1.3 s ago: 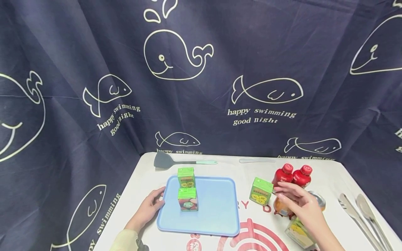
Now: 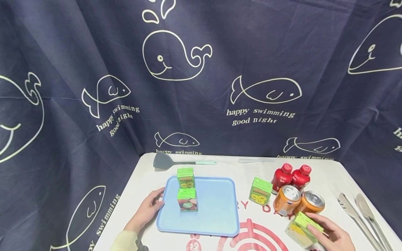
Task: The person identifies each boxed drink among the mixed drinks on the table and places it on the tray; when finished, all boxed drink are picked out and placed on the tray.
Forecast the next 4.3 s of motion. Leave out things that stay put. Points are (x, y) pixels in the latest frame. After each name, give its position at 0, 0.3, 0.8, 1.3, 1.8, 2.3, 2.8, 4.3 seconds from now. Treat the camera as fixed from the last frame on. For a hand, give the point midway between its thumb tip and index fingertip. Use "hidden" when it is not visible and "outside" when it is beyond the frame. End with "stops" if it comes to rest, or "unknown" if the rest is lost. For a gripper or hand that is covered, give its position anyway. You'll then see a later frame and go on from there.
yellow-green juice box: (304, 231) (304, 231) (304, 231) (304, 230) (300, 228) (290, 223) (276, 217) (236, 193)
right hand: (310, 219) (310, 223) (311, 225) (312, 223) (309, 221) (297, 217) (284, 212) (242, 187)

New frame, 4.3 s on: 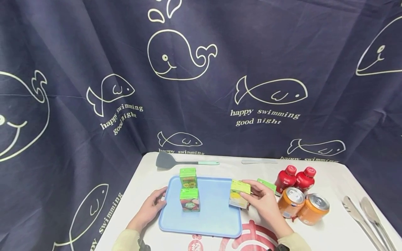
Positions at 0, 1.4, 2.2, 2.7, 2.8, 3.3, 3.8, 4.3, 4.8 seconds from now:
yellow-green juice box: (239, 195) (224, 184) stops
right hand: (245, 188) (229, 178) (228, 178) (231, 178) (232, 178) (241, 179) (255, 180) (266, 181) (265, 182)

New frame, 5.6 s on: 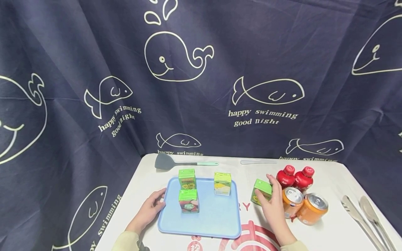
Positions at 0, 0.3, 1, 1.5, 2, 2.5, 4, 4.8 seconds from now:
green juice box with yellow flowers: (261, 192) (262, 192) (262, 193) (261, 193) (260, 196) (259, 197) (256, 197) (244, 196)
right hand: (266, 183) (271, 184) (273, 186) (270, 190) (267, 193) (266, 194) (264, 193) (253, 190)

